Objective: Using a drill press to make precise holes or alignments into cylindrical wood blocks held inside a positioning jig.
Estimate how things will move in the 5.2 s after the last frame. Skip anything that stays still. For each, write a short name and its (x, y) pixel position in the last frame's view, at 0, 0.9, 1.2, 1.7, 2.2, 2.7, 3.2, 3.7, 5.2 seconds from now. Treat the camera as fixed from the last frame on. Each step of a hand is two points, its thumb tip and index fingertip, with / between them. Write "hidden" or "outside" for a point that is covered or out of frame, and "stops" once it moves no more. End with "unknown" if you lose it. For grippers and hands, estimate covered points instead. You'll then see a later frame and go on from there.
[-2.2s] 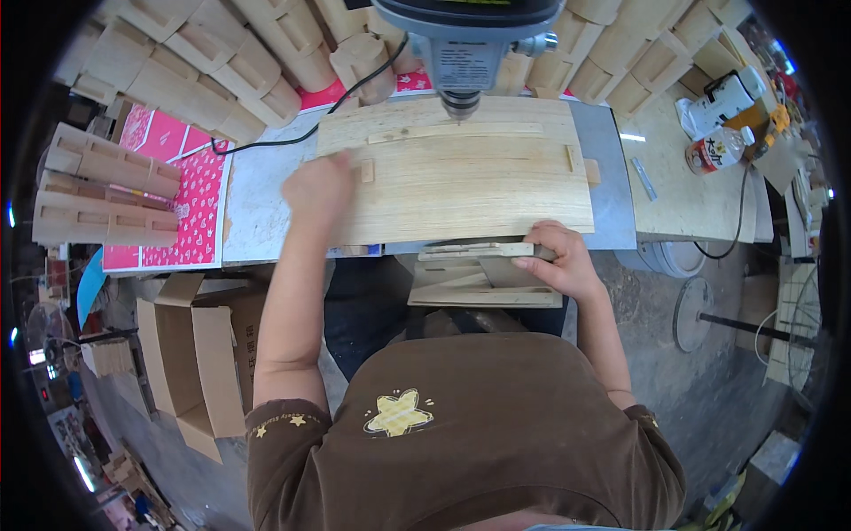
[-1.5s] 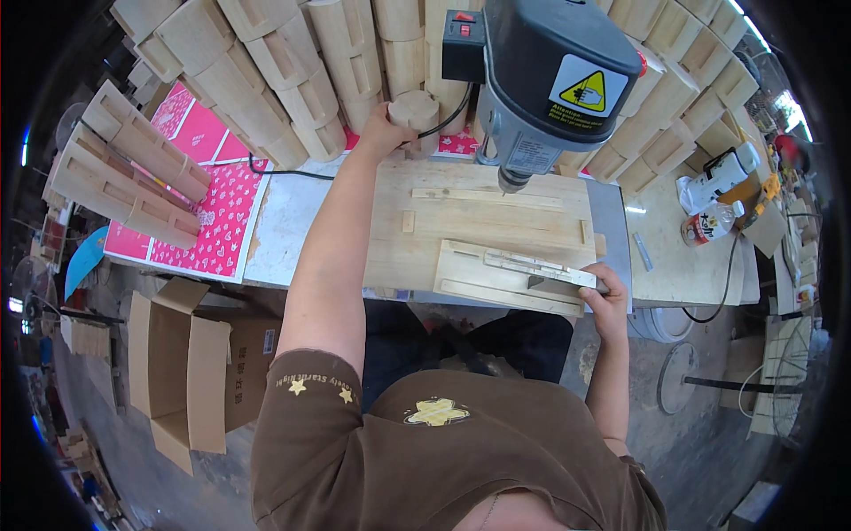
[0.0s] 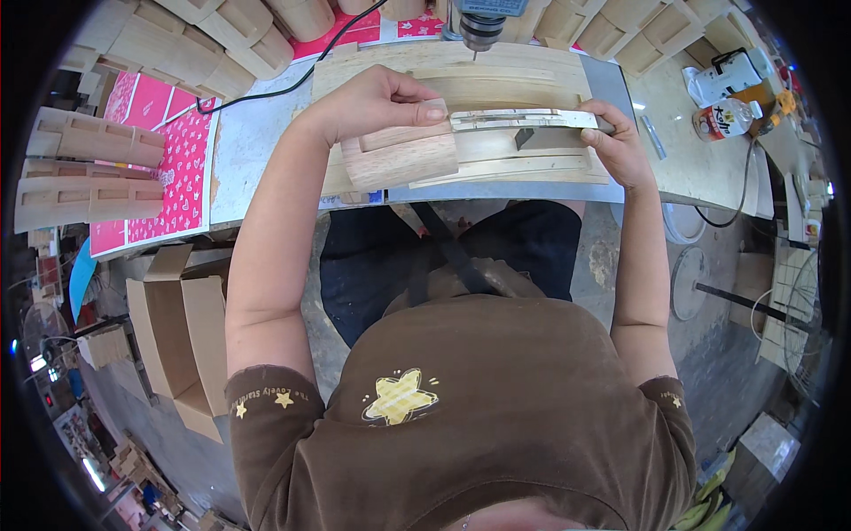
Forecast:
wooden positioning jig: (512, 143) (515, 143) (532, 109) (503, 97) (505, 101) (500, 101) (508, 101) (532, 101) (528, 100)
grooved cylindrical wood block: (400, 150) (446, 134) (481, 93) (450, 89) (452, 87) (446, 91) (454, 89) (481, 87) (477, 88)
metal drill press feed lever: hidden hidden hidden hidden hidden (589, 16) outside outside hidden
left hand: (441, 117)/(436, 106) (436, 190)/(394, 148) (463, 154)/(430, 100) (420, 137)/(404, 97) (419, 136)/(402, 100) (418, 137)/(404, 100) (431, 136)/(416, 95) (447, 132)/(433, 92) (461, 123)/(434, 85)
right hand: (578, 132)/(575, 113) (561, 145)/(568, 124) (565, 106)/(573, 86) (539, 87)/(548, 59) unknown

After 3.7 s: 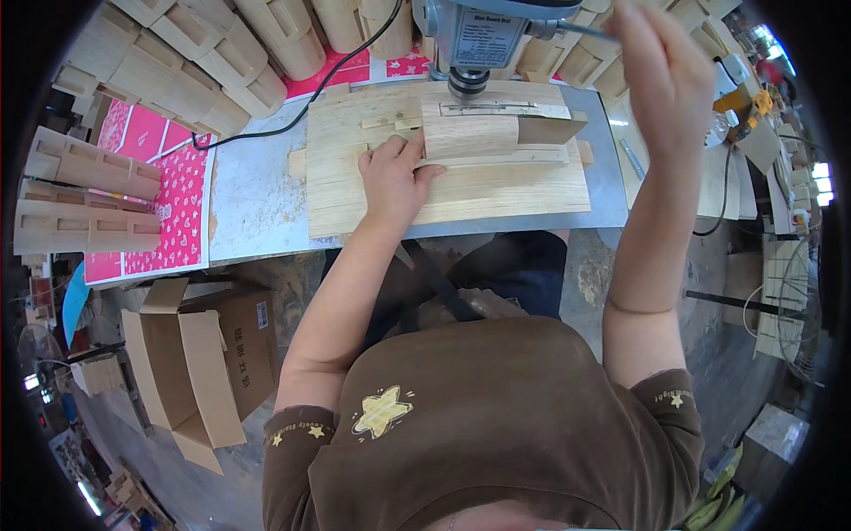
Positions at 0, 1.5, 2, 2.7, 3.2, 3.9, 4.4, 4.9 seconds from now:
wooden positioning jig: (517, 138) (514, 137) (485, 171) (483, 195) (510, 180) (490, 139) stops
grooved cylindrical wood block: (469, 127) (466, 129) (397, 169) (380, 202) (457, 168) (440, 129) stops
metal drill press feed lever: (588, 32) hidden hidden hidden hidden hidden hidden (563, 68)
left hand: (438, 171)/(424, 132) (451, 162)/(425, 126) (369, 206)/(351, 186) (347, 189)/(336, 216) (436, 207)/(414, 175) (412, 176)/(393, 134) stops
right hand: (622, 13)/(613, 20) (568, 48)/(568, 61) (538, 157)/(542, 133) (537, 179)/(537, 154) (532, 169)/(533, 140) (514, 121)/(518, 95) outside (548, 113)/(545, 105)

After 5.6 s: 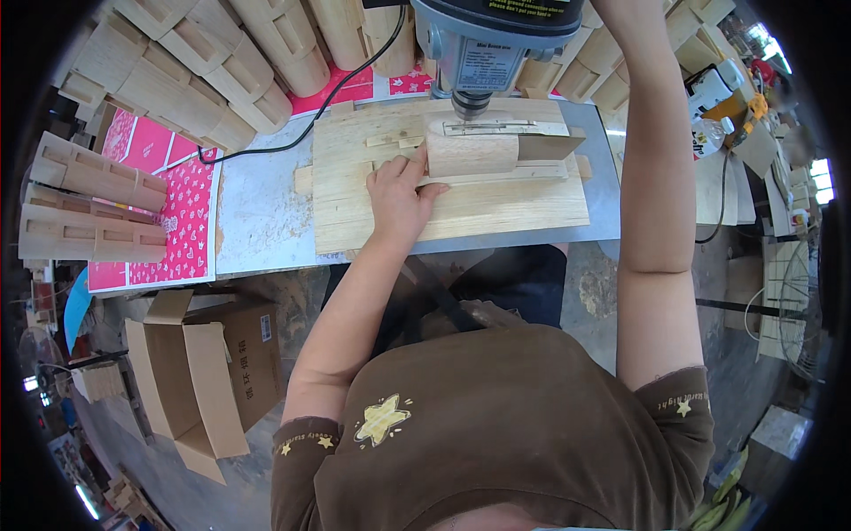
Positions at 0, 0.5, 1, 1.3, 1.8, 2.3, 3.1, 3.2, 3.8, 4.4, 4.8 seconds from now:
wooden positioning jig: (517, 154) (519, 154) (518, 154) (514, 153) (488, 182) (486, 194) (513, 178) (514, 166) (493, 156) stops
grooved cylindrical wood block: (472, 147) (473, 146) (473, 146) (469, 145) (402, 177) (376, 204) (465, 168) (467, 156) (444, 146) (436, 150) (438, 149)
metal drill press feed lever: (556, 87) (555, 87) (586, 6) hidden hidden hidden hidden hidden hidden (567, 64) (556, 87)
left hand: (446, 189)/(428, 147) (443, 188)/(426, 147) (442, 188)/(424, 148) (444, 182)/(424, 154) (371, 210)/(357, 185) (341, 182)/(338, 208) (445, 217)/(421, 170) (445, 208)/(420, 159) (416, 192)/(398, 152) stops
right hand: outside (542, 131)/(539, 126) outside (564, 4)/(560, 5) (538, 167)/(540, 145) (530, 178)/(537, 154) (531, 170)/(538, 143) (531, 157)/(536, 129) (634, 30)/(628, 15) (612, 74)/(594, 74) (549, 130)/(540, 124)

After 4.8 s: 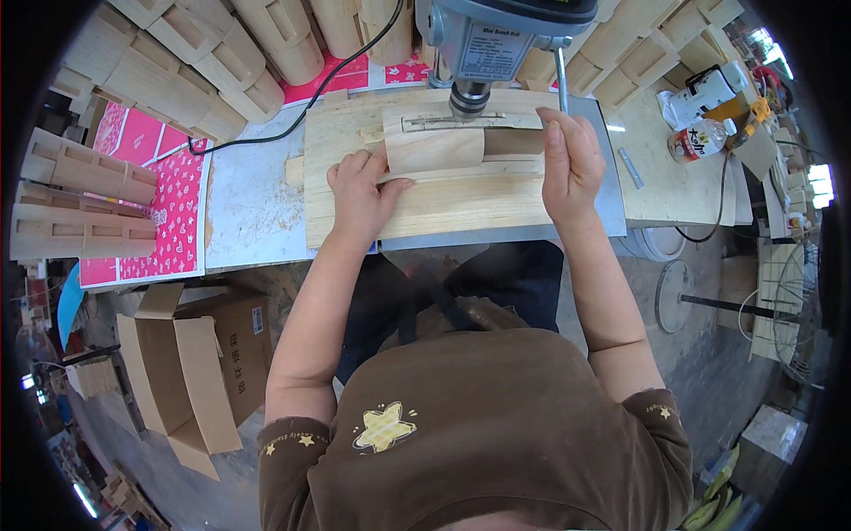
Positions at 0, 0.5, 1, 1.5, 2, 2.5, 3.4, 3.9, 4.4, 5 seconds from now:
wooden positioning jig: (484, 150) (518, 145) (517, 148) (515, 147) (520, 148) (497, 177) (472, 204) (471, 207) (467, 207) (463, 209)
grooved cylindrical wood block: (433, 141) (471, 137) (470, 139) (468, 140) (473, 137) (387, 177) (142, 204) (128, 192) hidden hidden
metal drill press feed lever: (561, 80) (569, 75) (579, 70) (577, 71) hidden hidden hidden hidden hidden hidden
left hand: (407, 186)/(390, 147) (444, 180)/(425, 137) (438, 180)/(425, 137) (437, 181)/(422, 138) (445, 179)/(429, 135) (366, 201)/(343, 176) (164, 193)/(147, 192) (147, 179)/(137, 187) unknown
right hand: (552, 124)/(543, 117) outside (593, 106)/(582, 109) (586, 106)/(581, 107) outside (553, 169)/(558, 147) (542, 201)/(550, 175) (540, 210)/(545, 184) (535, 210)/(542, 185) (531, 211)/(538, 184)

